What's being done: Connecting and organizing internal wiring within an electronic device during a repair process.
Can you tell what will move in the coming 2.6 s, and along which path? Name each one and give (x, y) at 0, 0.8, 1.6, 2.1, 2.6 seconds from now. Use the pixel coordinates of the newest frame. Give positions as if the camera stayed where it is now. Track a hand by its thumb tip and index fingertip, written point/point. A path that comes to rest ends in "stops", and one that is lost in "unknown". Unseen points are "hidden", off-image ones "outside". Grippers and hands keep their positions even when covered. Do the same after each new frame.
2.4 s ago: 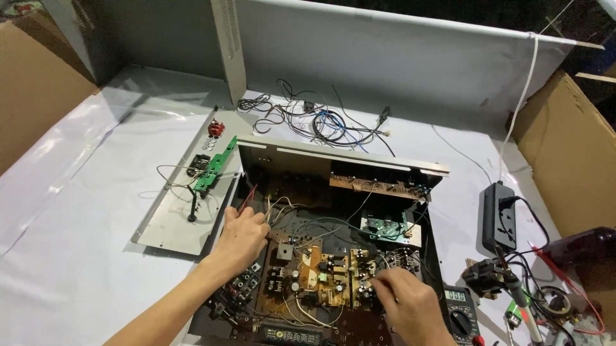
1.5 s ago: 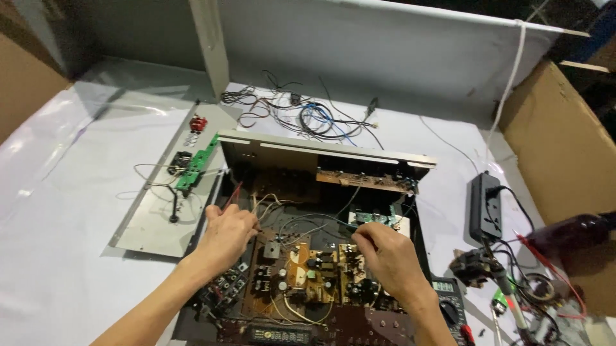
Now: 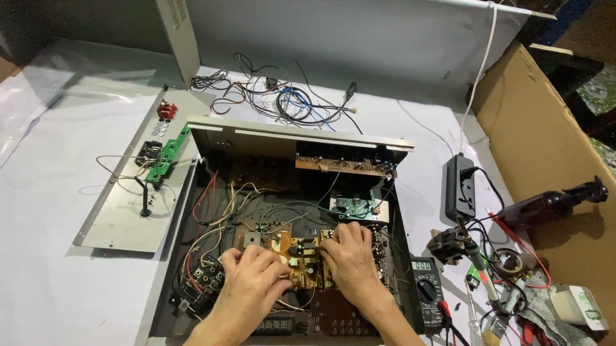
left hand: (288, 284)/(288, 274) (293, 293)/(297, 275) (290, 294)/(296, 273) (272, 292)/(275, 257) (267, 286)/(269, 260)
right hand: (324, 250)/(324, 247) (323, 250)/(322, 244) (322, 248)/(324, 245) (321, 250)/(323, 247) (316, 244)/(316, 235)

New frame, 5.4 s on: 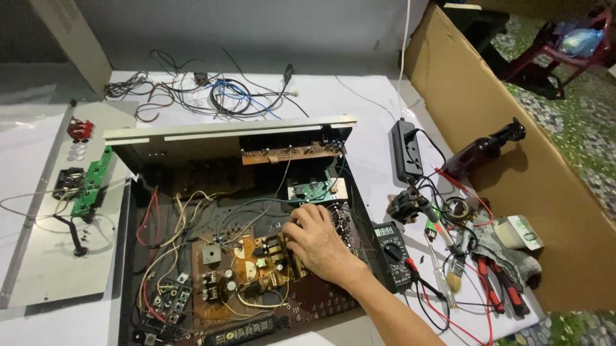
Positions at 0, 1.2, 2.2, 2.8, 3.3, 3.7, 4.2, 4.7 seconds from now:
right hand: (284, 241)/(294, 237) (283, 242)/(283, 238) (277, 239)/(282, 236) (292, 226)/(291, 223) (281, 241)/(282, 238) (279, 241)/(282, 237) (279, 244)/(282, 242) (284, 241)/(285, 234)

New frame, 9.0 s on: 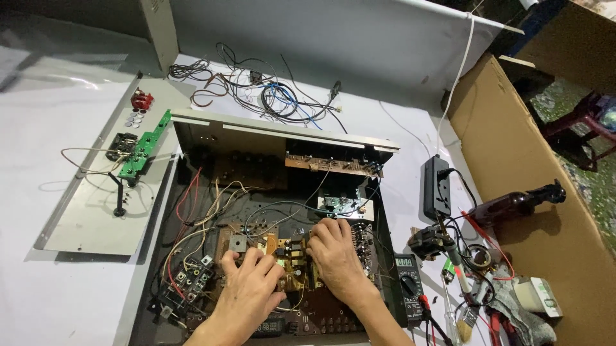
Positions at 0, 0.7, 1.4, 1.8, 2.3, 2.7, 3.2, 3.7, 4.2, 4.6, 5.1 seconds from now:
left hand: (282, 298)/(281, 277) (282, 296)/(282, 276) (282, 296)/(282, 276) (281, 296)/(282, 276) (281, 296)/(282, 276) (286, 297)/(282, 270) (312, 251)/(310, 242) (306, 251)/(303, 242) (305, 247)/(302, 245) (306, 249)/(304, 244) (321, 235)/(311, 221)
right hand: (310, 249)/(313, 247) (311, 250)/(313, 243) (311, 250)/(308, 241) (307, 246)/(314, 245) (308, 245)/(312, 244) (336, 231)/(337, 223) (345, 239)/(348, 239) (343, 252)/(346, 245) stops

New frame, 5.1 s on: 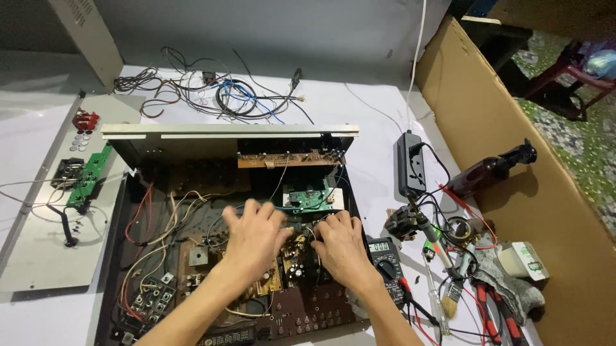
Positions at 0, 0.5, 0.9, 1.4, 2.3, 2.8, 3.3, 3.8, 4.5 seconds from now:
dark gray looped cable: (226, 215) (237, 208) (237, 208) (236, 208) (227, 213) (225, 214) (227, 212) (224, 214) (247, 208)
left hand: (293, 232)/(282, 218) (301, 228)/(298, 224) (296, 231)/(297, 228) (297, 231)/(296, 229) (283, 233)/(282, 232) (280, 234)/(281, 234) (280, 232)/(281, 232) (279, 234)/(280, 232) (277, 248)/(272, 247)
right hand: (315, 244)/(319, 236) (316, 233)/(314, 227) (311, 228)/(309, 224) stops

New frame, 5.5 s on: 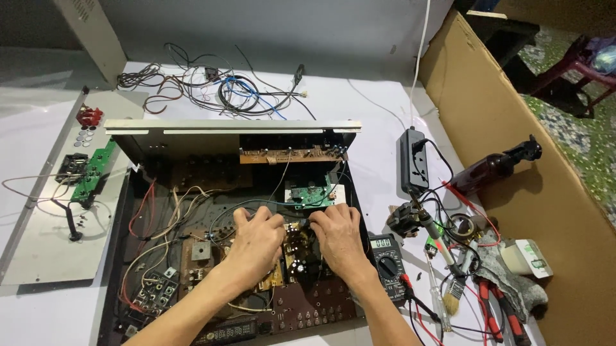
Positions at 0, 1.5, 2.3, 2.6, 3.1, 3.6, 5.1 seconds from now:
thin black wire: hidden hidden (344, 217) (341, 209) (343, 210) (354, 195) (363, 193)
left hand: (276, 243)/(278, 242) (297, 238)/(292, 233) (297, 238)/(291, 236) stops
right hand: (312, 223)/(312, 222) (311, 222)/(312, 223) (349, 219)/(349, 219) (348, 219)/(348, 214) (346, 216)/(348, 216) (349, 220)/(354, 221) (368, 217)/(366, 201)

